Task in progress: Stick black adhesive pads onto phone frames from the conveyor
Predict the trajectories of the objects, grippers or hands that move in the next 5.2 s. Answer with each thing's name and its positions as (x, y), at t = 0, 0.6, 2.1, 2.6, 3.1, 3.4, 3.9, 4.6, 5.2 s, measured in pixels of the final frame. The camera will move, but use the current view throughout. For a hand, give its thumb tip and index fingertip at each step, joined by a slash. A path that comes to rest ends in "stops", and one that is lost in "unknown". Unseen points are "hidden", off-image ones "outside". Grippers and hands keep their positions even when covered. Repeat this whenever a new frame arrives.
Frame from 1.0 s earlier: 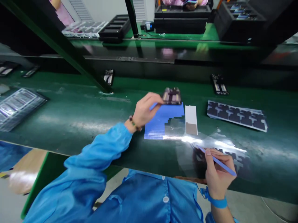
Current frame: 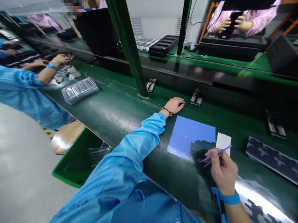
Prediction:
purple-blue tweezers: (216, 154) (225, 159) (217, 157) (214, 157) stops
right hand: (210, 152)/(207, 155) (225, 152)/(214, 160) (219, 151)/(209, 159) (211, 149)/(206, 158) stops

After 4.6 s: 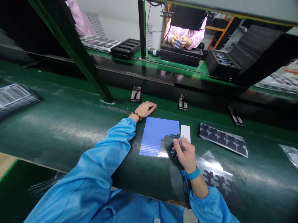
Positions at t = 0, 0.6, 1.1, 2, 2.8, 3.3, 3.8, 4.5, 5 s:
black and silver phone frame: (136, 94) (136, 94) (143, 93) (172, 159) (171, 163) (171, 164) (172, 166) (170, 157) (171, 168)
purple-blue tweezers: (178, 147) (178, 147) (184, 142) (190, 136) (195, 151) (190, 154) (202, 160) (242, 196) (221, 177)
black adhesive pad: hidden hidden hidden hidden hidden hidden hidden (213, 180) (193, 163)
left hand: (155, 108)/(157, 108) (155, 108)/(156, 108) (150, 96)/(142, 92) (170, 151)/(170, 141) (170, 153)/(171, 147) (169, 153)/(171, 148) (169, 154)/(169, 153) (202, 207)/(204, 189) (179, 161)/(181, 153)
right hand: (174, 141)/(174, 150) (174, 141)/(174, 150) (185, 138)/(178, 142) (184, 133)/(187, 133) (186, 145)/(194, 151) (183, 150)/(189, 156) (194, 156)/(201, 161) (231, 187)/(243, 199) (212, 169)/(222, 178)

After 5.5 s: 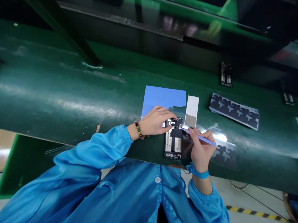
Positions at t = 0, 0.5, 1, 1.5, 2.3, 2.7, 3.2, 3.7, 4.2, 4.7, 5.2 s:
purple-blue tweezers: (200, 138) (199, 137) (199, 137) (200, 138) (200, 138) (200, 137) (200, 137) (200, 136) (200, 136) (226, 121) (211, 119)
left hand: (171, 126)/(176, 119) (171, 126)/(176, 119) (171, 126)/(176, 120) (171, 126)/(176, 120) (171, 126)/(176, 120) (172, 126)/(176, 120) (172, 126)/(176, 120) (172, 126)/(176, 120) (172, 126)/(176, 122) (174, 128)/(182, 123) (186, 131)/(187, 121)
right hand: (192, 130)/(199, 138) (191, 130)/(198, 138) (191, 130)/(199, 138) (191, 130)/(199, 138) (191, 130)/(199, 139) (192, 130)/(199, 139) (192, 130)/(200, 138) (192, 131)/(200, 138) (191, 130)/(199, 137) (225, 117)/(222, 118) (204, 113)/(211, 119)

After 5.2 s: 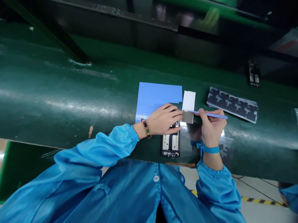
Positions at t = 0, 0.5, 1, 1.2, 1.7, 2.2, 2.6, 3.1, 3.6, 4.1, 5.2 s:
black and silver phone frame: (171, 139) (171, 139) (171, 139) (171, 139) (172, 137) (172, 136) (168, 151) (160, 46) (168, 46) stops
purple-blue tweezers: (209, 115) (206, 114) (206, 114) (206, 114) (195, 159) (189, 159) (217, 152) (216, 151) (211, 113) (196, 105) (189, 114)
black adhesive pad: (174, 129) (174, 129) (174, 129) (174, 129) (174, 129) (174, 129) (171, 145) (160, 43) (168, 43) stops
left hand: (183, 128)/(184, 118) (183, 130)/(182, 119) (183, 131)/(182, 119) (183, 132)/(182, 120) (171, 140)/(173, 139) (163, 158)/(164, 157) (159, 174)/(158, 173) (149, 61)/(151, 60) (140, 67)/(141, 62) (142, 68)/(144, 65) (143, 68)/(147, 67)
right hand: (201, 109)/(209, 114) (199, 109)/(206, 114) (199, 109)/(206, 114) (199, 109)/(206, 114) (185, 151)/(193, 158) (179, 154)/(186, 161) (209, 142)/(214, 149) (208, 142)/(212, 147) (204, 108)/(204, 109) (198, 101)/(188, 104) (188, 105)/(187, 121)

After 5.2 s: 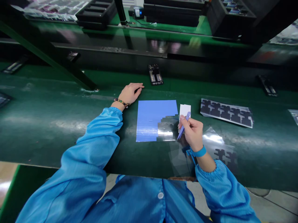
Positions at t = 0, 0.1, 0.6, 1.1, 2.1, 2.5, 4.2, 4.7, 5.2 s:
purple-blue tweezers: (184, 126) (184, 126) (183, 129) (186, 125) hidden hidden (197, 125) (197, 124) (200, 118)
left hand: (141, 89)/(145, 88) (141, 89)/(145, 88) (142, 89)/(146, 89) (142, 90)/(146, 89) (142, 91)/(147, 90) (142, 91)/(147, 90) (143, 91)/(146, 89) (142, 91)/(146, 89) (125, 80)/(122, 75)
right hand: (181, 117)/(184, 132) (181, 117)/(183, 132) (181, 116)/(187, 120) (189, 113)/(187, 107) unknown

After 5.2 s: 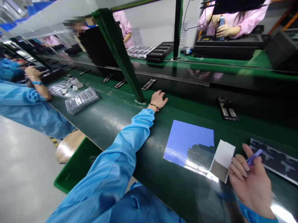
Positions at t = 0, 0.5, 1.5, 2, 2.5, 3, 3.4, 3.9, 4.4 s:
black and silver phone frame: (149, 84) (156, 81) (193, 174) (197, 180) (197, 178) (197, 179) (198, 182) (197, 185) (197, 185)
purple-blue tweezers: (249, 162) (261, 165) (236, 153) (221, 149) (227, 177) (226, 177) (233, 170) (250, 177) (252, 190)
left hand: (167, 99)/(165, 94) (155, 84)/(151, 84) (197, 158)/(198, 146) (199, 168)/(201, 159) (195, 166)/(201, 160) (195, 166)/(197, 165) (196, 168)/(200, 169) (217, 187)/(217, 173) (205, 178)/(208, 169)
right hand: (250, 153)/(244, 146) (267, 155)/(254, 161) (225, 148)/(232, 150) (214, 145)/(224, 150) (214, 169)/(226, 179) (213, 169)/(225, 179) (224, 164)/(235, 170) (236, 166)/(250, 178) (237, 176)/(252, 190)

